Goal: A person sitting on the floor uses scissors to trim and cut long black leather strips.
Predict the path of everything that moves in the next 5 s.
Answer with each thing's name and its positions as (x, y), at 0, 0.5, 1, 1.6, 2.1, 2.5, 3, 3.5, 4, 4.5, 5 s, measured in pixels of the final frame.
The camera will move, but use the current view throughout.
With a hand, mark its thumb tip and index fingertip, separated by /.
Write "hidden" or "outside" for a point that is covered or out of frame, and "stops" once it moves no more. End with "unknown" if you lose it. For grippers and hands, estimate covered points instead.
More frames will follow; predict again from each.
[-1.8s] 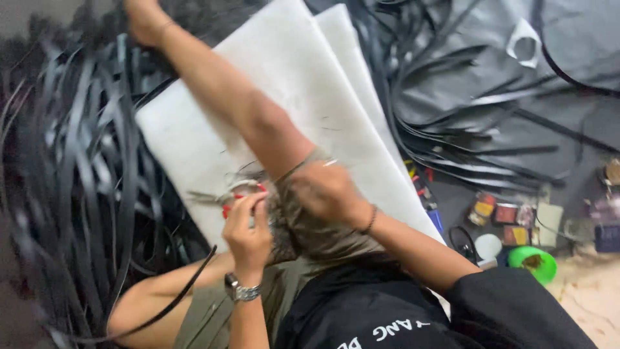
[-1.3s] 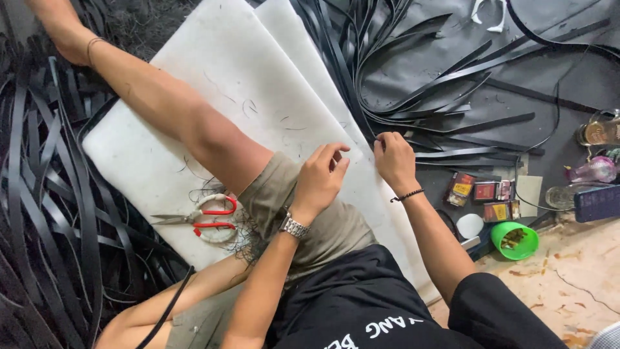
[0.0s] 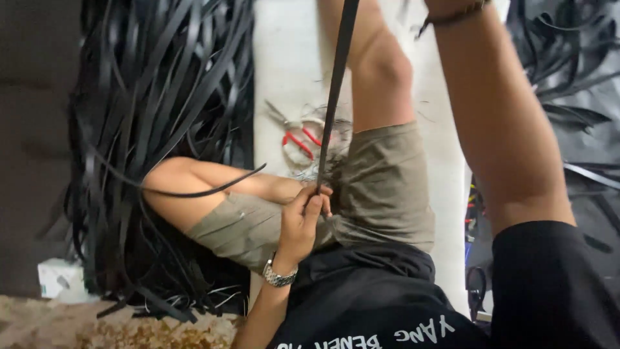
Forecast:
red and white scissors: (295, 132) (282, 131) (288, 146) (365, 247) (373, 243) (375, 248) (373, 260) (375, 261) (377, 259) (379, 258) (386, 258)
long black leather strip: (341, 58) (238, 129) (246, 137) (275, 158) (281, 161) (293, 163) (289, 168) (292, 169) (296, 169) (306, 168) (313, 168)
left hand: (318, 195)/(331, 195) (266, 177)/(280, 167) (257, 175)/(271, 155) (283, 177)/(296, 157) (293, 188)/(306, 168) (344, 228)/(333, 195) (334, 227)/(325, 198) (339, 228)/(329, 200) (342, 229)/(331, 200) (354, 235)/(343, 202) (360, 240)/(351, 204)

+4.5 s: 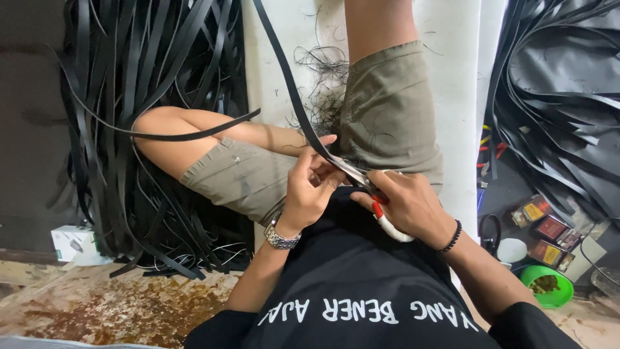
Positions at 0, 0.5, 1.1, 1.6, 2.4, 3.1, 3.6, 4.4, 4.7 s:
red and white scissors: (372, 194) (379, 193) (378, 200) (374, 198) (376, 197) (376, 196) (394, 195) (381, 199) (378, 197)
long black leather strip: (294, 97) (302, 99) (283, 112) (292, 114) (303, 117) (313, 123) (322, 126) (310, 131) (311, 134)
left hand: (347, 171)/(335, 135) (353, 177)/(344, 139) (320, 155)/(300, 118) (332, 165)/(315, 130) (346, 174)/(329, 137) (355, 179)/(339, 142) (351, 172)/(338, 131) (335, 163)/(314, 126) (339, 166)/(318, 129)
right hand: (356, 197)/(367, 182) (361, 193)/(365, 184) (373, 206)/(372, 189) (370, 200)/(378, 193) (375, 197)/(380, 193) (374, 195)/(382, 192) (374, 192)/(386, 196) (373, 199)/(382, 191) (374, 199)/(382, 194)

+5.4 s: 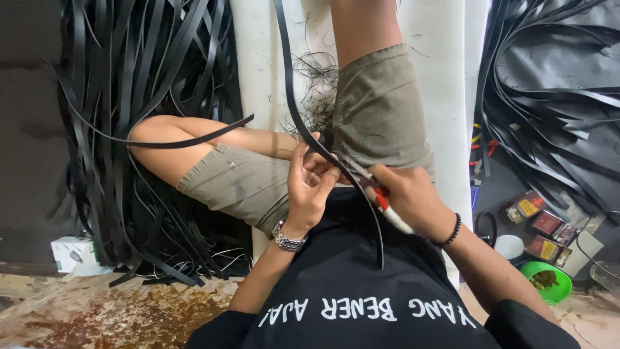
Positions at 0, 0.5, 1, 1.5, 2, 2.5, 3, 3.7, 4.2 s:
red and white scissors: (378, 193) (397, 200) (382, 201) (374, 196) (372, 193) (393, 202) (374, 196) (362, 184) (377, 180)
long black leather strip: (308, 138) (324, 141) (323, 150) (319, 151) (323, 154) (334, 154) (328, 156) (322, 154) (329, 157)
left hand: (337, 169)/(314, 133) (328, 152)/(311, 117) (334, 162)/(310, 134) (335, 167)/(313, 136) (342, 173)/(321, 141) (330, 156)/(317, 124) (313, 152)/(289, 125) (334, 166)/(313, 136) (318, 154)/(290, 123)
right hand: (369, 190)/(379, 186) (374, 194)/(380, 194) (373, 201)/(385, 191) (371, 194)/(379, 190) (369, 190)/(380, 189) (373, 196)/(379, 194) (362, 195)/(374, 187) (356, 182)/(367, 179) (353, 181)/(365, 177)

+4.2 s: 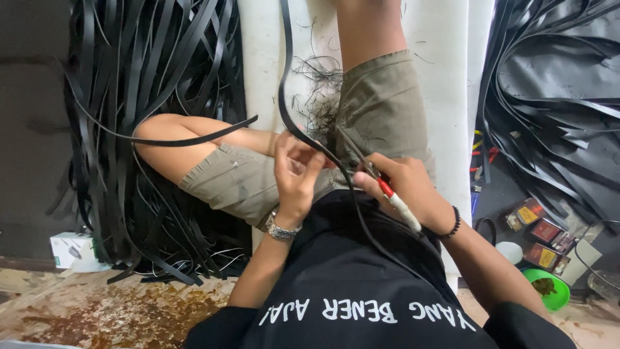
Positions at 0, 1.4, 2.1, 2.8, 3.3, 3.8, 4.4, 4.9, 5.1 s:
red and white scissors: (380, 181) (381, 205) (370, 192) (372, 191) (390, 198) (372, 194) (371, 191) (384, 190) (380, 200)
long black leather strip: (331, 157) (317, 147) (321, 151) (334, 158) (346, 172) (340, 162) (342, 167) (349, 166) (348, 176)
left hand: (320, 154)/(294, 123) (315, 149)/(298, 131) (336, 168)/(315, 142) (345, 174)/(325, 142) (322, 149)/(307, 120) (335, 161)/(313, 132) (341, 169)/(321, 138) (347, 174)/(331, 141) (326, 152)/(312, 122)
right hand: (355, 181)/(368, 178) (370, 210)/(375, 192) (365, 191)/(377, 189) (367, 188)/(377, 186) (365, 195)/(380, 204) (364, 193)/(373, 182) (365, 188)/(375, 187) (362, 185)/(374, 194) (358, 192)/(367, 197)

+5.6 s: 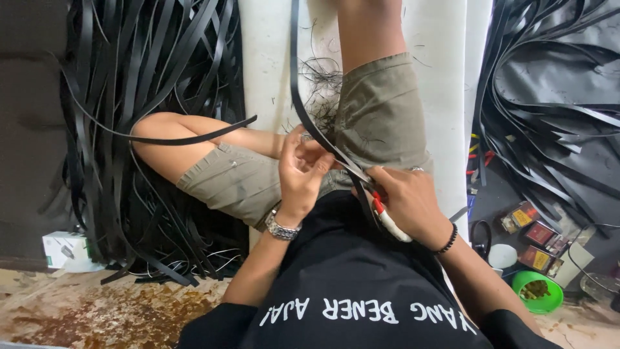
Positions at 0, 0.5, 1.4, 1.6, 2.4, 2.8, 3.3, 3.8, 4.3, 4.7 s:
red and white scissors: (374, 194) (371, 192) (398, 195) (376, 196) (372, 193) (384, 199) (381, 199) (373, 193) (373, 192) (395, 190)
long black leather strip: (349, 172) (353, 177) (363, 182) (354, 181) (361, 190) (357, 183) (361, 194) (367, 214) (369, 226) (368, 192)
left hand: (330, 157)/(307, 125) (343, 171)/(320, 138) (321, 151)/(299, 118) (332, 158)/(307, 128) (344, 170)/(322, 138) (342, 169)/(328, 136) (326, 150)/(305, 120) (338, 165)/(319, 136) (346, 171)/(328, 142) (348, 173)/(332, 142)
right hand: (365, 191)/(372, 182) (369, 190)/(375, 184) (377, 188)/(383, 187) (366, 195)/(379, 189) (369, 191)/(377, 186) (360, 189)/(370, 192) (371, 196)/(379, 185) (370, 192)/(376, 187) (370, 190)/(378, 186) (368, 185)/(382, 196)

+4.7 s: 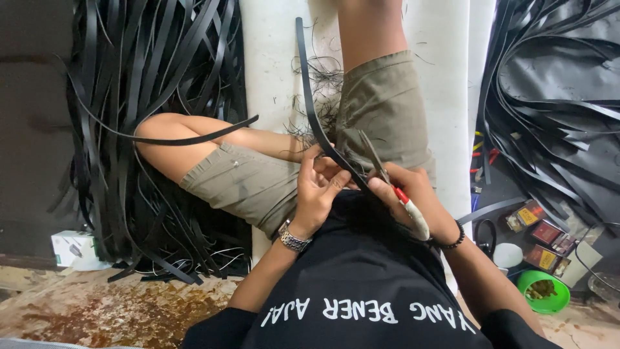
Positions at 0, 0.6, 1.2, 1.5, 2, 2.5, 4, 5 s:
red and white scissors: (394, 189) (394, 198) (372, 193) (369, 189) (374, 192) (380, 206) (371, 192) (379, 198)
long black leather strip: (368, 192) (371, 199) (372, 227) (374, 239) (378, 246) (375, 255) (371, 265) (370, 273)
left hand: (348, 173)/(331, 142) (312, 143)/(286, 117) (333, 159)/(308, 130) (340, 167)/(318, 136) (343, 167)/(322, 138) (320, 140)/(313, 124) (333, 162)/(315, 131) (337, 162)/(326, 126)
right hand: (367, 184)/(382, 195) (382, 197)/(384, 180) (367, 192)/(376, 189) (367, 187)/(373, 183) (366, 187)/(375, 183) (362, 202)/(368, 200) (368, 188)/(375, 186) (360, 192)/(368, 193)

